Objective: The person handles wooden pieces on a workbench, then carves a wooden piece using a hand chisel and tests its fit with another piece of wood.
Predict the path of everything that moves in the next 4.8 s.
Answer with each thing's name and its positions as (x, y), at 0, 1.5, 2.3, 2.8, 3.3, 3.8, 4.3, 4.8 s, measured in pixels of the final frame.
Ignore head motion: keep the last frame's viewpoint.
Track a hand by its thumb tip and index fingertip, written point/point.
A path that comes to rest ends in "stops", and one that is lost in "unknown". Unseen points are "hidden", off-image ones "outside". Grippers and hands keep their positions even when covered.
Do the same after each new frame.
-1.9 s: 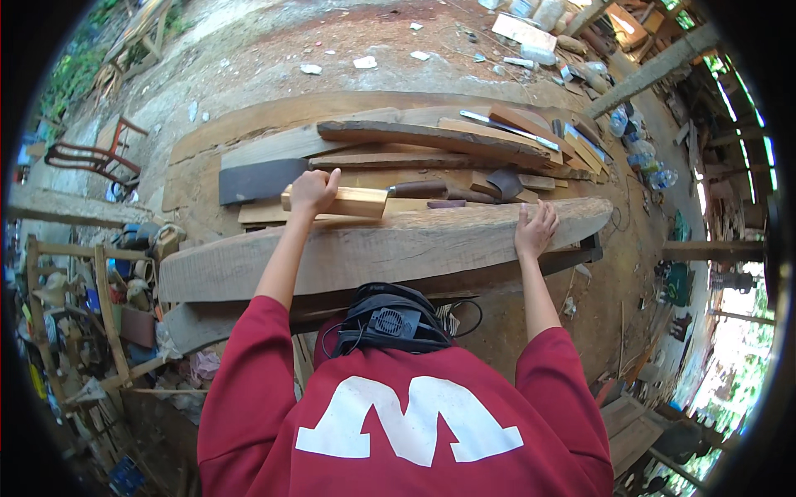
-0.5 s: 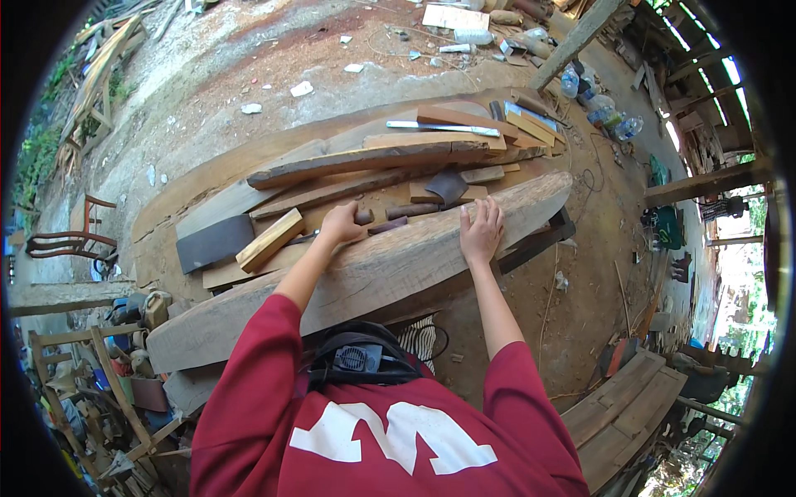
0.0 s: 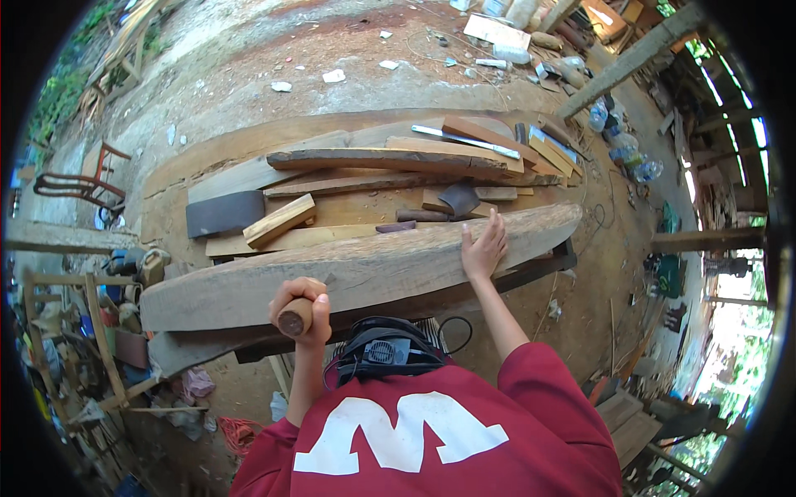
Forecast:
wooden-handled chisel: (297, 314) (344, 332) (351, 314) (337, 301) (338, 290) (336, 345) (365, 317) (367, 319)
long grooved wooden piece with a mortise: (454, 149) (454, 149) (447, 153) (448, 160) (421, 256) (422, 251) (407, 267) (407, 267)
long rough curved plank with a yellow strip: (392, 160) (381, 172) (401, 176) (401, 176) (401, 176) (401, 176) (401, 176) (402, 159)
left hand: (321, 290)/(311, 294) (336, 314)/(330, 322) (343, 296)/(336, 304) (330, 281)/(323, 290) (340, 267)/(333, 275) (322, 329)/(314, 334) (356, 302)/(346, 307) (360, 300)/(349, 307)
right hand: (467, 228)/(495, 212) (439, 196)/(451, 170) (475, 162)/(477, 155) (491, 162)/(485, 158) (458, 247)/(452, 243) (444, 266)/(442, 234) (438, 224)/(434, 194) (461, 184)/(452, 163)

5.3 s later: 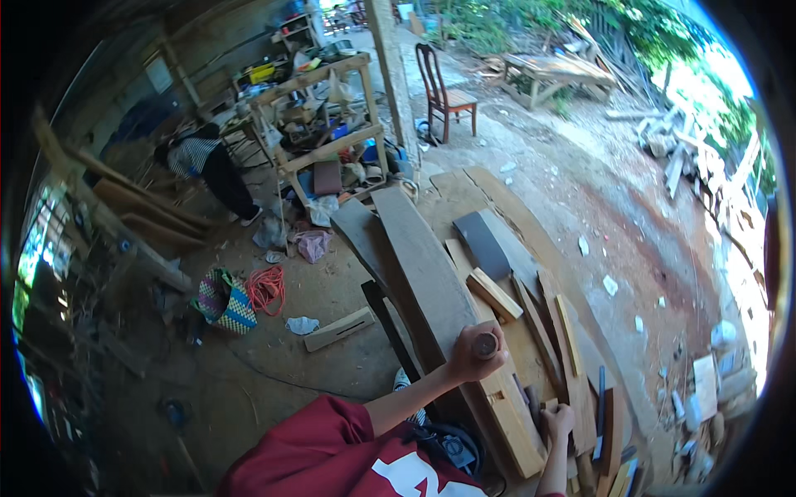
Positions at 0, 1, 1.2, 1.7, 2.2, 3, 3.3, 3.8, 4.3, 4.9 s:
wooden-handled chisel: (485, 347) (523, 369) (524, 366) (467, 344) (442, 359) (468, 375) (475, 386) (486, 373) (463, 371) (448, 353)
plain brown rectangular wood block: (552, 416) (537, 431) (538, 435) (541, 437) (530, 422) (530, 420) (529, 420) (529, 420) (529, 420) (519, 422)
left hand: (502, 352)/(494, 351) (544, 383)/(538, 368) (542, 385)/(536, 366) (481, 356)/(478, 340) (448, 361)/(442, 341) (473, 380)/(478, 365) (483, 396)/(489, 384) (496, 380)/(500, 354) (472, 370)/(464, 350) (434, 332)/(430, 315)
right hand: (545, 411)/(558, 411) (515, 462)/(545, 457) (512, 459)/(545, 462) (513, 456)/(542, 461) (510, 448)/(536, 448) (511, 447)/(537, 447) (509, 446)/(535, 446) (509, 446)/(535, 445) (511, 448)/(536, 446) (509, 453)/(531, 446)

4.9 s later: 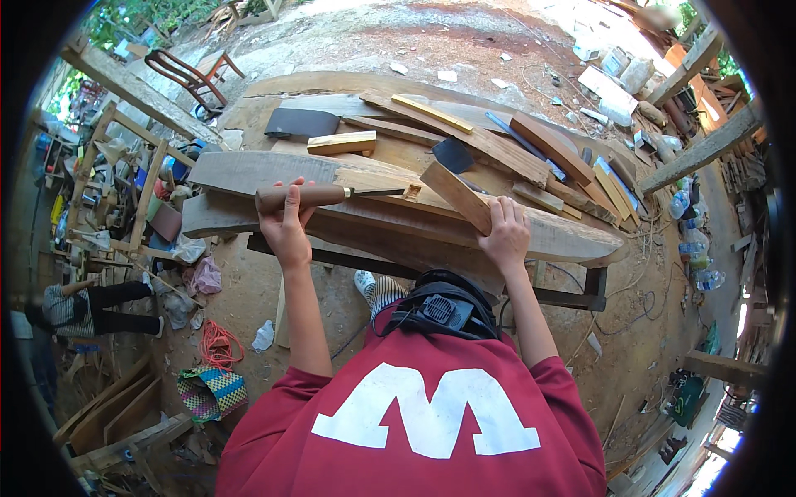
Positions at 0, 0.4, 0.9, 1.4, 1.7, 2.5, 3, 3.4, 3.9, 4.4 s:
wooden-handled chisel: (326, 195) (328, 199) (335, 186) (448, 79) hidden hidden (601, 287) (300, 206) (343, 213) (372, 188)
plain brown rectangular wood block: (458, 196) (458, 198) (461, 196) (465, 194) (467, 192) (473, 186) (473, 196) (473, 190) (459, 186) (453, 184)
left hand: (293, 189)/(282, 185) (302, 188)/(285, 187) (315, 176)/(295, 171) (474, 83)/(469, 83) (640, 150)/(639, 133) (713, 305)/(724, 284) (632, 335)/(645, 299) (290, 180)/(269, 178) (341, 188)/(316, 200) (355, 148)/(345, 163)

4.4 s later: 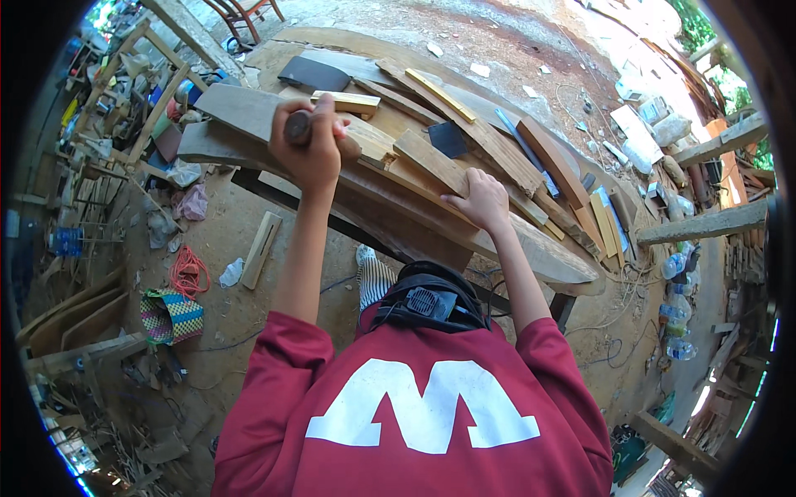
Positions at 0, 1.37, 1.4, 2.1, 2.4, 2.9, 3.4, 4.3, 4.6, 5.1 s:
wooden-handled chisel: (328, 139) (337, 118) (337, 118) (314, 131) (312, 130) (322, 125) (341, 123) (353, 122) stops
left hand: (321, 99)/(309, 110) (316, 68)/(309, 73) (316, 68)/(308, 73) (273, 90)/(270, 95) (270, 91)/(268, 99) (286, 82)/(284, 88) (323, 77)/(314, 82) (338, 73)/(328, 76) (341, 72)/(331, 76) (343, 72)/(336, 77)

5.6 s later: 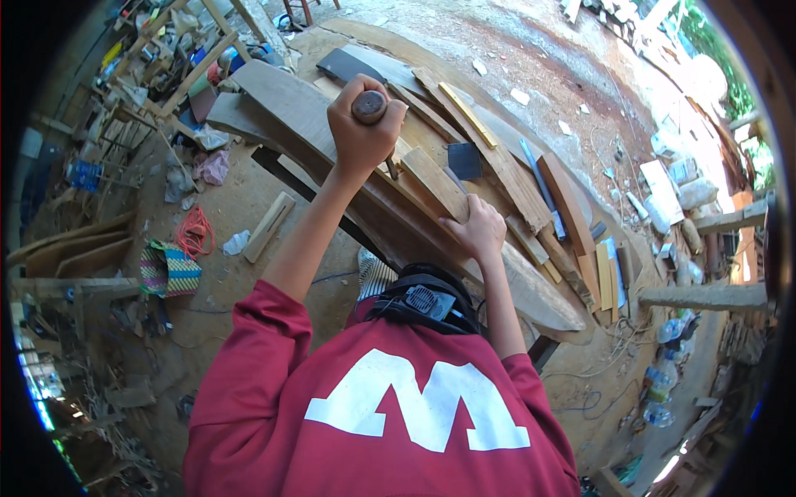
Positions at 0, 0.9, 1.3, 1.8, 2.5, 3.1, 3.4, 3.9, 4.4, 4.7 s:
wooden-handled chisel: (378, 132) (380, 134) (384, 136) (392, 135) (416, 160) (433, 170) (437, 176) (442, 174) (441, 182) (436, 190)
plain brown rectangular wood block: (438, 185) (436, 189) (433, 187) (433, 189) hidden (225, 251) (332, 462) (308, 227) (428, 190) (547, 194)
left hand: (393, 99)/(384, 105) (393, 98)/(386, 104) (397, 105)/(390, 111) (412, 106)/(402, 109) (451, 159)/(438, 152) (476, 177)/(455, 166) (477, 182)/(455, 173) (473, 179)/(457, 171) (476, 195)/(461, 184) (460, 198)/(448, 188)
right hand: (442, 220)/(468, 202) (443, 219)/(468, 203) (443, 219)/(469, 204) (444, 218)/(470, 206) (695, 197)/(691, 154) (517, 254)/(560, 210) (628, 339)/(663, 256) (504, 264)/(546, 222) (544, 249)/(563, 231) (551, 230)/(569, 228)

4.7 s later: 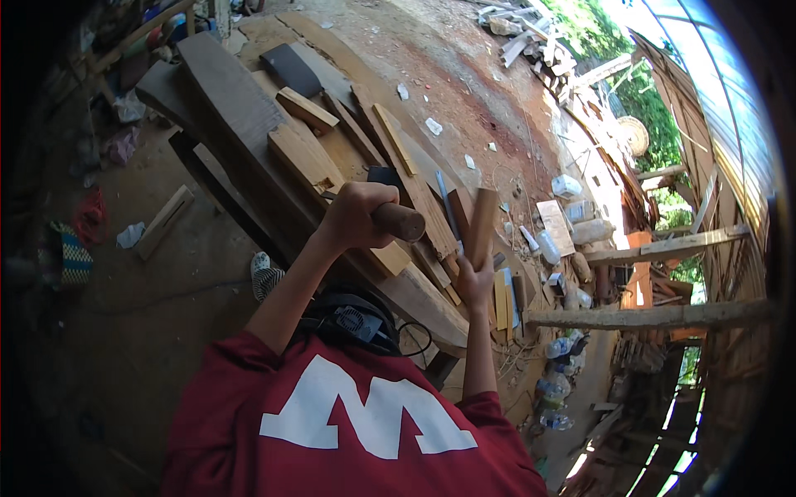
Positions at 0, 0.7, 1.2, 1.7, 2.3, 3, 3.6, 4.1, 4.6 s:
wooden-handled chisel: (376, 214) (362, 217) (374, 219) (384, 216) (381, 213) (386, 213) (376, 205) (382, 211) (391, 219)
plain brown rectangular wood block: (480, 231) (433, 248) hidden hidden hidden hidden hidden hidden hidden
reddish-brown wooden plank: (460, 217) (464, 236) (525, 227) (591, 265) (593, 303) (565, 220) (596, 273) (474, 219) (398, 215)
left hand: (398, 225)/(388, 214) (385, 229)/(374, 213) (392, 234)/(385, 215) (405, 232)/(397, 218) (409, 229)/(397, 217) (409, 228)/(397, 217) (405, 214)/(389, 210) (411, 225)/(397, 217) (415, 243)/(403, 230)
right hand: (462, 259)/(478, 257) (463, 263)/(482, 255) (499, 271)/(513, 262) (504, 330)/(545, 309) (487, 326)/(525, 298) (505, 308)/(546, 283) (497, 323)/(525, 295) (471, 301)/(513, 274) (408, 255)/(421, 240)

